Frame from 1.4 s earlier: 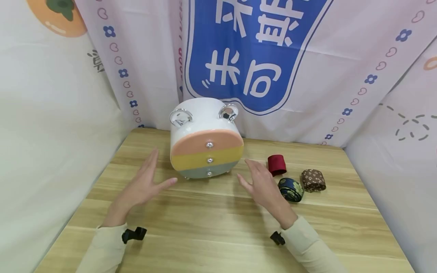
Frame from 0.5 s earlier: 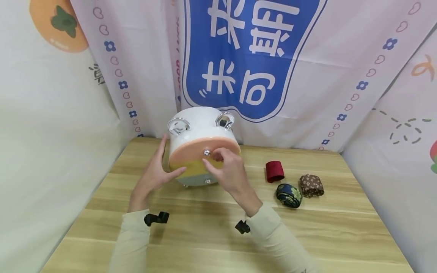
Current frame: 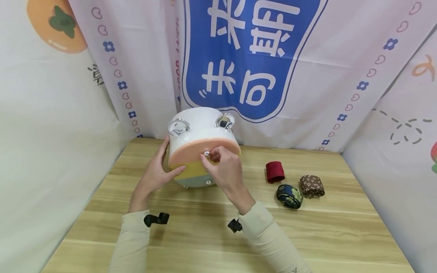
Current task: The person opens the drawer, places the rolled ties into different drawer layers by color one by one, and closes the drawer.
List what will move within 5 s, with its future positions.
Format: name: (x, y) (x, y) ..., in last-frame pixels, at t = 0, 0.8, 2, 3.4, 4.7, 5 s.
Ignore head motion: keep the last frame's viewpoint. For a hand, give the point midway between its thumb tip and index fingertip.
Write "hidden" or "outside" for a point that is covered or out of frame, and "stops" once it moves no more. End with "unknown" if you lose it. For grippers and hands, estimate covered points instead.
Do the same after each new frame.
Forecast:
peach drawer with silver knob: (204, 149) (204, 151) (206, 158) (208, 164) stops
right hand: (200, 157) (201, 159) (204, 170) (207, 178) (263, 166) (265, 166)

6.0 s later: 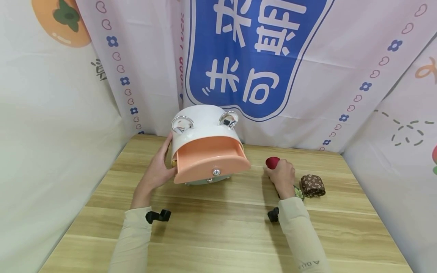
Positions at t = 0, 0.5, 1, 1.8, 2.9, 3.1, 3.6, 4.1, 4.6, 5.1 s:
rolled red tie: (273, 163) (268, 161) (266, 155) (260, 145) (232, 141) (228, 142) (220, 143) (214, 145) stops
right hand: (267, 167) (263, 166) (260, 160) (255, 149) (226, 148) (223, 150) (215, 151) (210, 153) (210, 155) (208, 152)

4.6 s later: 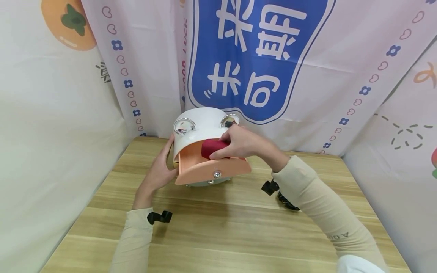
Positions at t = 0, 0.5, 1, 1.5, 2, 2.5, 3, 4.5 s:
right hand: (211, 157) (209, 153) (205, 152) (210, 149) (224, 152) (228, 168) (220, 185) (206, 181)

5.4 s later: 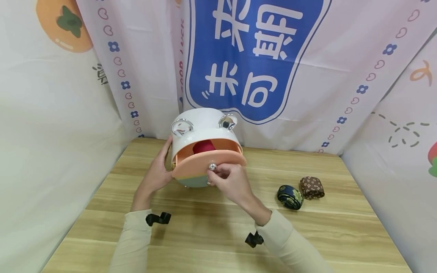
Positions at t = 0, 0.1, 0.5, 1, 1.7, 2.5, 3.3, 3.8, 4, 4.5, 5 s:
peach drawer with silver knob: (208, 159) (208, 159) (208, 155) (207, 153) stops
yellow drawer with silver knob: (191, 178) (191, 178) (191, 178) (191, 178) (191, 178) (191, 178) (191, 178) (210, 168) stops
right hand: (202, 175) (202, 174) (201, 169) (201, 165) (200, 162) (200, 162) (207, 172) (203, 173) stops

